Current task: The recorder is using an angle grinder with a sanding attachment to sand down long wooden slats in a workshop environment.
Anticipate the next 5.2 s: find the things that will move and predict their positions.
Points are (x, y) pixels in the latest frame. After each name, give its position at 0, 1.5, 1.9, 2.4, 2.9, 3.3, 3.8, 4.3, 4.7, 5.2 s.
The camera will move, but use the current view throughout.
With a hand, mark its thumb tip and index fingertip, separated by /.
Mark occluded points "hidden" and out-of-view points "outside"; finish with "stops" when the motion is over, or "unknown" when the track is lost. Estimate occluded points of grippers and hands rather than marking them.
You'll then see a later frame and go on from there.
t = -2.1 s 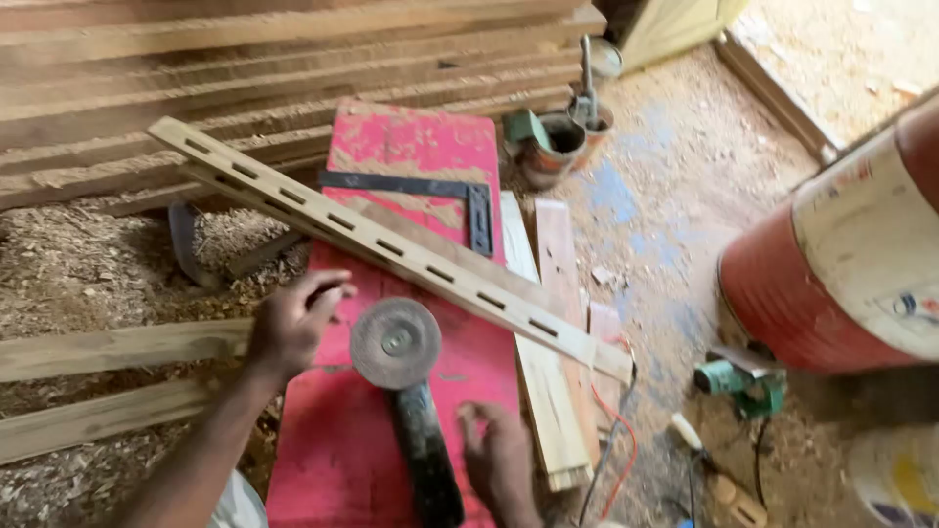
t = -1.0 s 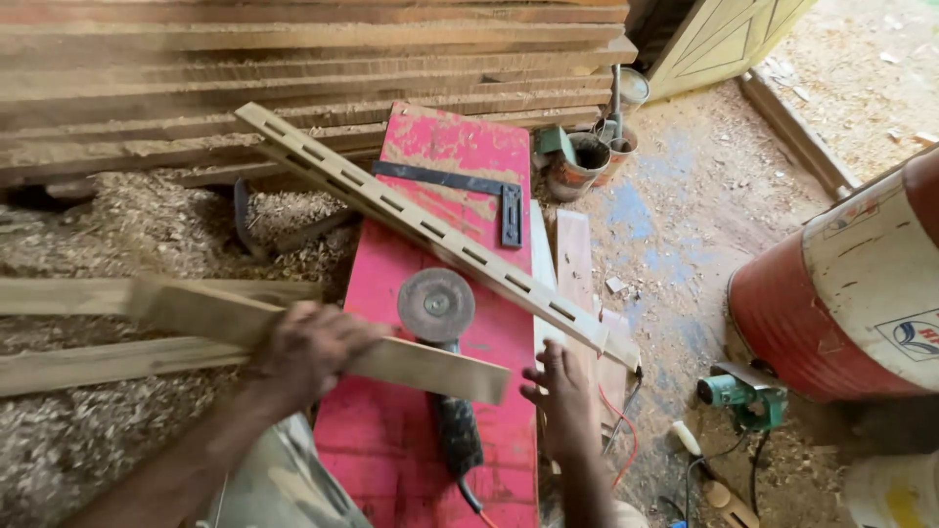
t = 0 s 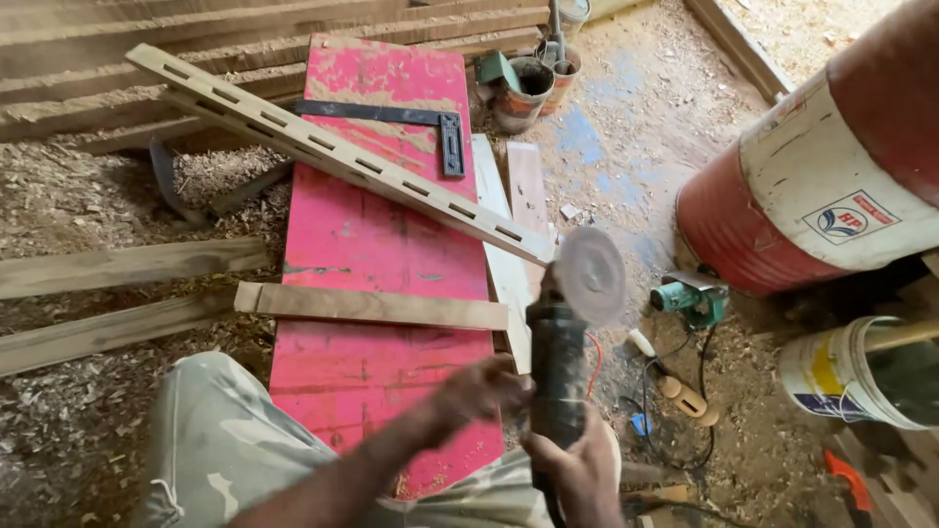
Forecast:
angle grinder with sanding disc: (559, 359) (454, 309) (336, 312) (280, 304) (284, 305) (275, 304) (314, 315) (441, 331) (368, 308) (374, 303)
short wooden slat with tenon ends: (373, 307) (374, 310) (390, 313) (386, 320) (384, 322) (383, 320) (384, 319) (384, 314) (380, 311) (375, 305)
left hand: (528, 385)/(522, 369) (274, 311)/(289, 278) (270, 322)/(285, 282) (273, 328)/(284, 286) (274, 329)/(285, 290) (273, 332)/(284, 288) (269, 326)/(283, 286) stops
right hand: (528, 439)/(552, 412) (477, 344)/(493, 318) (372, 356)/(400, 300) (327, 349)/(352, 294) (330, 350)/(357, 295) (320, 351)/(346, 293) (362, 365)/(385, 299) (472, 380)/(505, 335) (401, 358)/(428, 297) (409, 356)/(437, 293)

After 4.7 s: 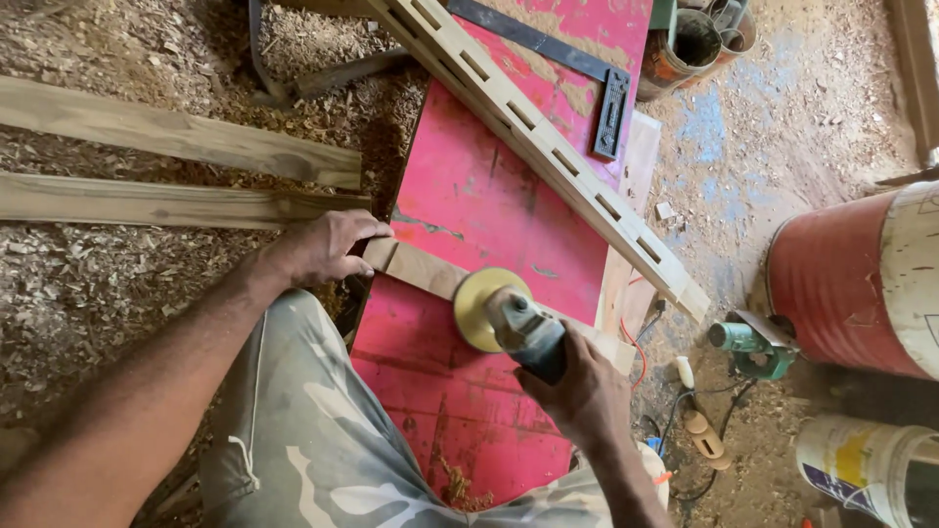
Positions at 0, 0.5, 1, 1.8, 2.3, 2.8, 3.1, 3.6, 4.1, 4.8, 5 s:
angle grinder with sanding disc: (534, 340) (540, 337) (572, 357) (512, 322) (585, 352) (628, 371) (657, 387) (726, 439) (733, 458) (686, 430) (633, 377)
short wooden slat with tenon ends: (496, 304) (495, 299) (493, 297) (501, 296) (502, 290) (496, 290) (499, 289) (478, 279) (537, 283) (515, 277) (504, 269)
left hand: (371, 279)/(391, 231) (371, 273)/(392, 228) (369, 272)/(390, 227) (372, 272)/(392, 226) (369, 266)/(394, 222) (366, 262)/(393, 217) (367, 258)/(393, 217) (350, 259)/(375, 214) (534, 304)/(546, 270) (411, 249)/(417, 180) (389, 243)/(397, 207)
right hand: (517, 375)/(559, 314) (524, 374)/(570, 313) (553, 392)/(605, 348) (499, 360)/(543, 301) (567, 388)/(612, 338) (605, 401)/(653, 367) (634, 416)/(674, 385) (701, 453)/(736, 443) (708, 472)/(745, 461) (660, 456)/(700, 430) (612, 408)/(653, 374)

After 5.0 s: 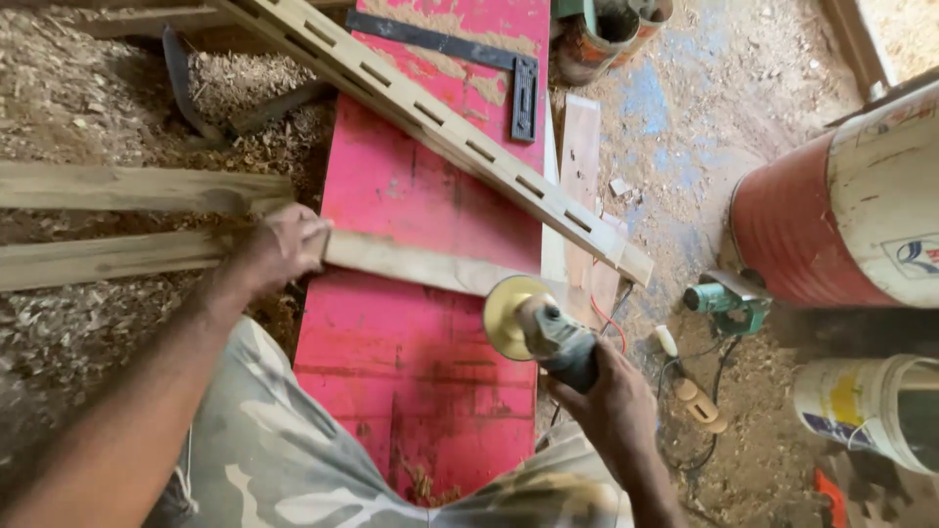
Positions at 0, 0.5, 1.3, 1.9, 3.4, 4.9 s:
angle grinder with sanding disc: (565, 349) (475, 307) (396, 284) (446, 307) (682, 392) (435, 315)
short wooden slat with tenon ends: (443, 271) (449, 285) (435, 287) (438, 286) (440, 292) (432, 302)
left hand: (322, 264)/(328, 229) (318, 283)/(330, 235) (311, 282)/(324, 239) (312, 283)/(324, 237) (329, 284)/(324, 247) (293, 273)/(320, 258)
right hand: (548, 383)/(585, 344) (464, 342)/(493, 285) (387, 321)/(415, 260) (438, 342)/(466, 280) (659, 416)/(695, 397) (421, 355)/(453, 294)

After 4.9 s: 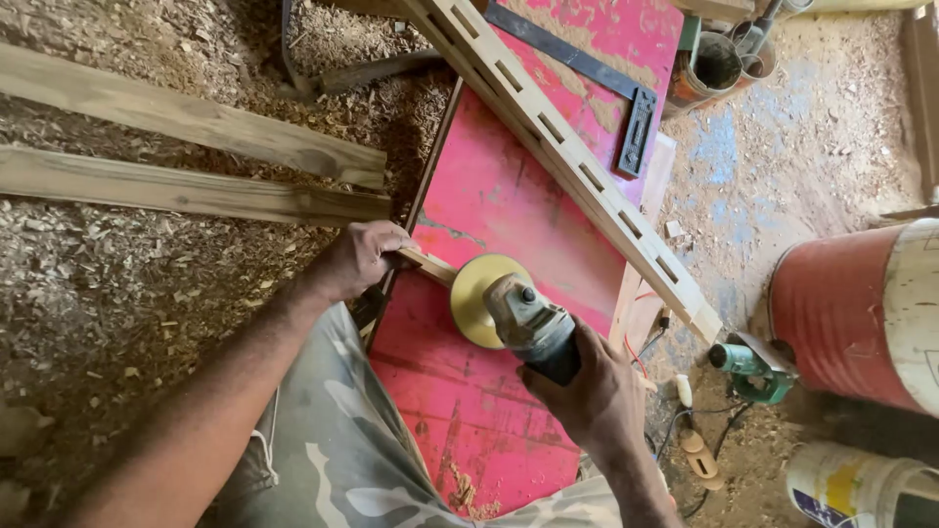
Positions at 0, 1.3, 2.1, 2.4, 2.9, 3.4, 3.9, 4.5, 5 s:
angle grinder with sanding disc: (541, 337) (604, 373) (693, 418) (730, 442) (723, 425) (687, 392) (553, 323) (546, 313) (507, 300)
short wooden slat with tenon ends: (516, 312) (528, 304) (507, 295) (508, 298) (499, 287) (500, 283) (525, 297) (501, 306) (501, 298)
left hand: (383, 249)/(415, 241) (381, 243)/(422, 237) (381, 248)/(420, 233) (379, 247)/(419, 233) (380, 247)/(403, 231) (390, 247)/(406, 228) (406, 254)/(415, 235) (377, 245)/(412, 243) (386, 249)/(409, 245)
right hand: (523, 375)/(562, 319) (587, 407)/(632, 359) (671, 443)/(706, 420) (709, 459)/(729, 450) (698, 444)/(733, 424) (662, 415)/(701, 382) (536, 358)/(583, 302) (525, 346)/(562, 308) (494, 342)/(520, 290)

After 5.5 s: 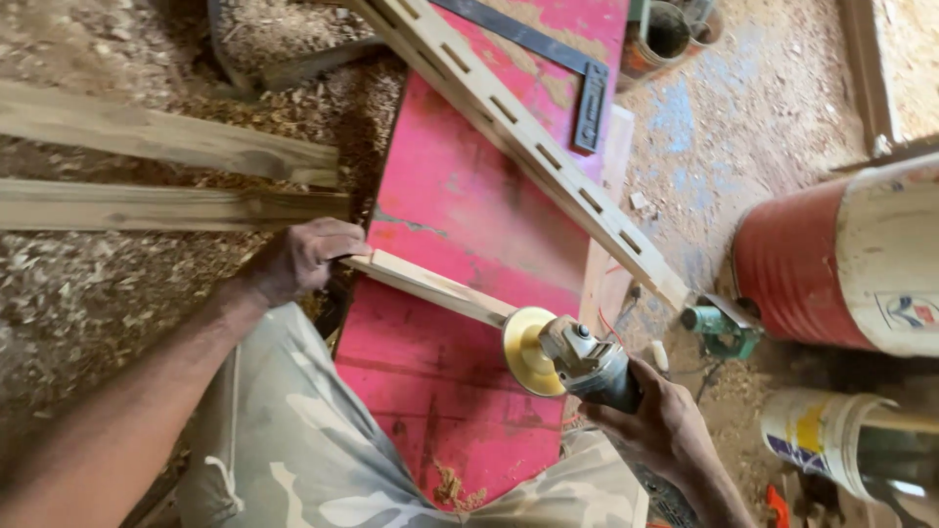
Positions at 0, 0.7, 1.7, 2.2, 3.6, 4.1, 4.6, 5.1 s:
angle grinder with sanding disc: (599, 371) (724, 434) (628, 383) (546, 355) (602, 363) (675, 390) (659, 378) (544, 339)
left hand: (324, 254)/(362, 246) (324, 260)/(357, 249) (327, 264)/(361, 248) (331, 276)/(355, 228) (345, 275)/(366, 230) (334, 274)/(355, 228) stops
right hand: (582, 410)/(609, 368) (708, 457)/(726, 436) (612, 417)/(636, 373) (534, 393)/(566, 327) (587, 396)/(621, 344) (656, 417)/(687, 390) (644, 407)/(675, 369) (538, 377)/(566, 317)

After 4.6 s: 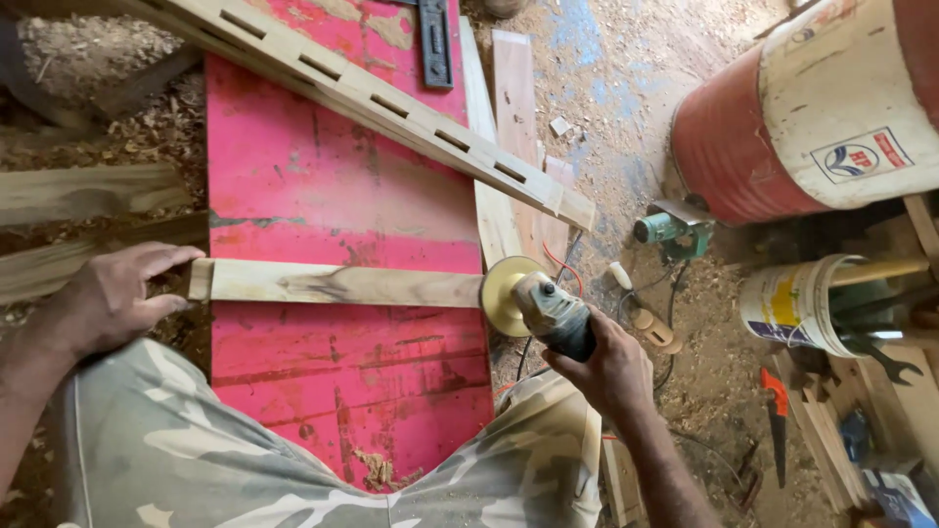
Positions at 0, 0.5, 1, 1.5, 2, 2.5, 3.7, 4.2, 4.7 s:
angle grinder with sanding disc: (560, 321) (412, 316) (284, 322) (526, 329) (609, 341) (394, 312) (549, 334) (605, 357) (339, 327)
short wooden slat with tenon ends: (364, 286) (362, 285) (346, 292) (361, 283) (351, 281) (358, 284) (355, 285) (347, 273) (366, 276)
left hand: (185, 305)/(194, 248) (186, 305)/(194, 250) (185, 314)/(190, 258) (182, 299)/(196, 246) (169, 269)/(183, 243) (203, 269)/(206, 247) (191, 275)/(195, 251) (178, 264)/(174, 246) (199, 296)/(200, 289)
right hand: (548, 356)/(578, 306) (412, 358)/(432, 286) (290, 367)/(298, 284) (512, 365)/(546, 315) (587, 370)/(619, 343) (378, 364)/(416, 281) (530, 367)/(566, 322) (584, 384)/(619, 341) (326, 377)/(354, 301)

